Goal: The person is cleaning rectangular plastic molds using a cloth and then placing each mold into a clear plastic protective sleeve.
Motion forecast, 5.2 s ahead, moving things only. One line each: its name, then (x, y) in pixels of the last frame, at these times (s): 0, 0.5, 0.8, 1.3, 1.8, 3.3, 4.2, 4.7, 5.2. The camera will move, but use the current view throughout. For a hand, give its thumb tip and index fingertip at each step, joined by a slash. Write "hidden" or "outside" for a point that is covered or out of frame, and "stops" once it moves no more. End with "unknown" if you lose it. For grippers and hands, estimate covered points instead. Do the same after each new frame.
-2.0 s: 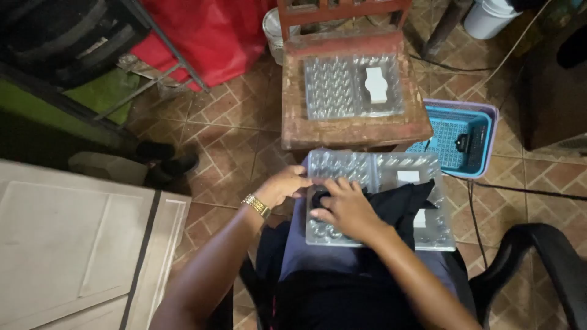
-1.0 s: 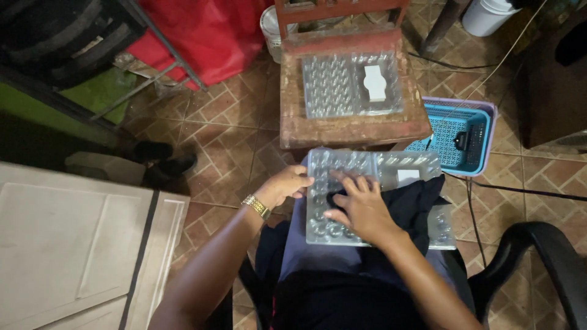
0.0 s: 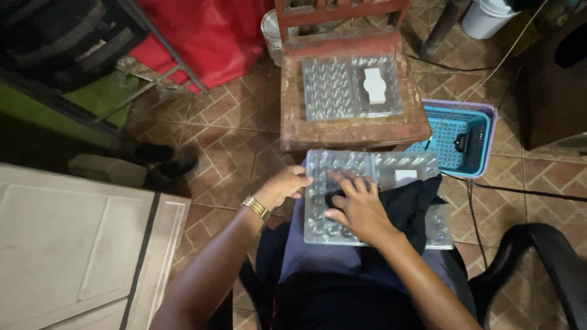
clear plastic hinged mold tray: (374, 199) (378, 198) (375, 199) (374, 197) (376, 199) (371, 196) (371, 197) (375, 196) (390, 192)
black cloth: (402, 207) (405, 205) (405, 205) (430, 219) (410, 210) (407, 206) (418, 210) (423, 208) (440, 216)
left hand: (317, 177)/(306, 170) (318, 179)/(307, 171) (317, 180)/(306, 172) (311, 178)/(308, 172) (317, 180)/(306, 173) (312, 177)/(302, 170) (316, 205)/(301, 178) (325, 184)/(316, 177) (352, 163)/(346, 156)
right hand: (324, 217)/(338, 207) (326, 212)/(341, 207) (331, 211)/(343, 209) (449, 220)/(438, 195) (343, 213)/(354, 207) (341, 210)/(350, 208) (356, 208)/(363, 209) (358, 207)/(367, 203) (374, 204)/(382, 202)

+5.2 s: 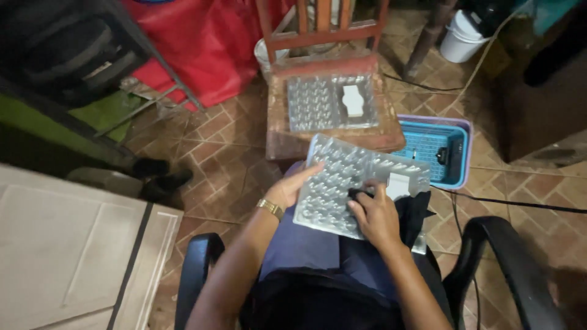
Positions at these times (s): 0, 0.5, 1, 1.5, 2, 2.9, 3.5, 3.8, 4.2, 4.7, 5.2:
left hand: (329, 165)/(325, 161) (326, 183)/(322, 169) (321, 184)/(319, 178) (321, 182)/(322, 178) (315, 183)/(321, 179) (317, 182)/(319, 179) (316, 176)/(317, 175) stops
right hand: (349, 203)/(357, 202) (356, 204)/(366, 203) (352, 207)/(363, 204) (383, 206)/(385, 214) (353, 215)/(361, 215) (351, 214)/(360, 212) (344, 213)/(351, 208) (335, 217)/(345, 210) (334, 219)/(346, 210) (332, 220)/(343, 210) (337, 218)/(347, 208)

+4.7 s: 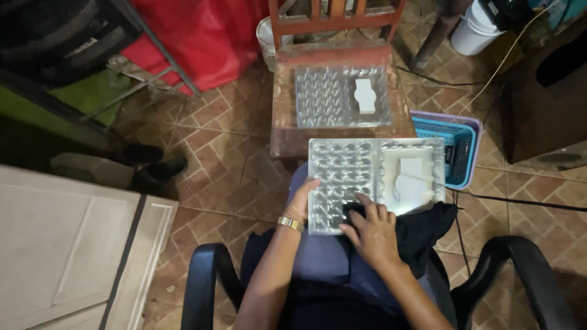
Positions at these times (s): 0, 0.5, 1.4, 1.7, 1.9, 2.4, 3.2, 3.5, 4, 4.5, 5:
black cloth: (417, 227) (420, 225) (407, 222) (408, 222) (407, 222) (400, 225) (401, 221) (401, 223) (404, 229) (392, 246) (385, 257)
left hand: (325, 179)/(323, 175) (325, 178)/(324, 177) (324, 176)/(325, 174) (326, 177)/(325, 175) (325, 176)/(326, 174) (321, 176)/(325, 174) (319, 170)/(335, 179) (316, 168)/(331, 179) (318, 169)/(331, 178) (315, 178)/(327, 173) (323, 182)/(329, 175)
right hand: (340, 227)/(351, 216) (345, 224)/(355, 214) (328, 221)/(341, 213) (330, 223)/(341, 214) (326, 223)/(338, 213) (315, 225)/(327, 217) (316, 225)/(329, 215) (316, 225)/(328, 216) (409, 232)/(390, 225) (323, 251)/(328, 229) (316, 252)/(329, 237)

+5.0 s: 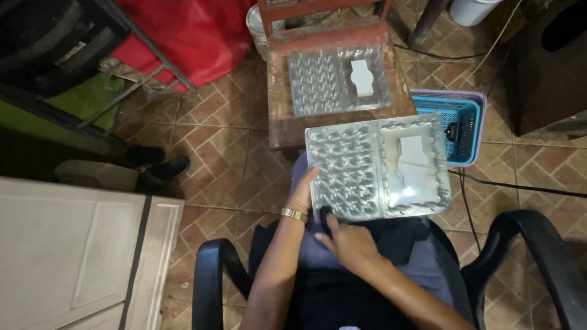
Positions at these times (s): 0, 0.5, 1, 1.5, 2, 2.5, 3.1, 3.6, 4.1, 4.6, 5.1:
black cloth: (387, 238) (384, 238) (380, 234) (386, 236) (386, 230) (389, 233) (370, 232) (369, 225) (362, 228) (372, 231) (371, 226)
right hand: (318, 238)/(330, 222) (311, 244)/(324, 220) (317, 235)/(323, 224) (331, 239)/(341, 220) (334, 238)/(343, 222) (332, 234)/(342, 217) (356, 238)/(365, 216) (350, 232)/(360, 221) (347, 235)/(356, 217) (359, 231)/(369, 227) (363, 227)/(373, 218)

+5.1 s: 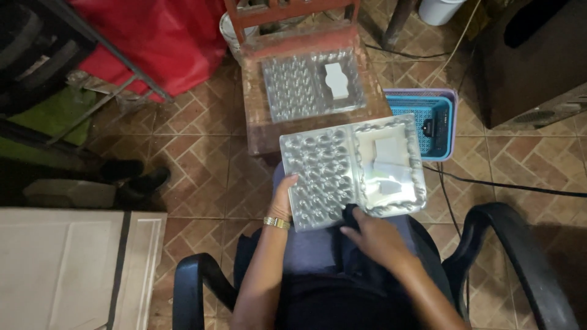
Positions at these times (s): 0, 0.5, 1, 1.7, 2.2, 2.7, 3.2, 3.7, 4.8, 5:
black cloth: (353, 229) (352, 230) (355, 226) (384, 211) (377, 213) (400, 204) (372, 184) (382, 194) (378, 182) (368, 175)
right hand: (345, 231)/(355, 221) (343, 235)/(355, 229) (350, 230)/(361, 222) (386, 211)/(394, 214) (371, 223)/(383, 216) (395, 209)/(405, 215) (358, 197)/(370, 192) (368, 179)/(384, 175) (365, 152)/(372, 142) (347, 169)/(358, 161)

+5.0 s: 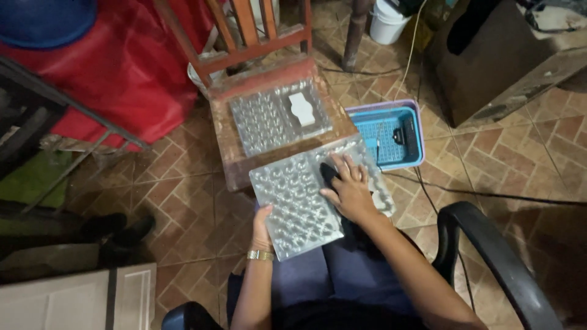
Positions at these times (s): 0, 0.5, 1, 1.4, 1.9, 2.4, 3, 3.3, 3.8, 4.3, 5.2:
black cloth: (341, 194) (354, 205) (355, 205) (350, 214) (366, 213) (364, 217) (346, 210) (353, 177) (382, 243) (356, 199) (385, 251)
right hand: (320, 193)/(331, 183) (340, 195)/(354, 192) (343, 217)/(358, 207) (336, 235)/(351, 223) (356, 226)/(369, 220) (358, 231)/(370, 232) (320, 224)/(333, 206) (303, 179)/(316, 164) (338, 272)/(350, 253) (309, 196)/(323, 181) (400, 262)/(416, 285)

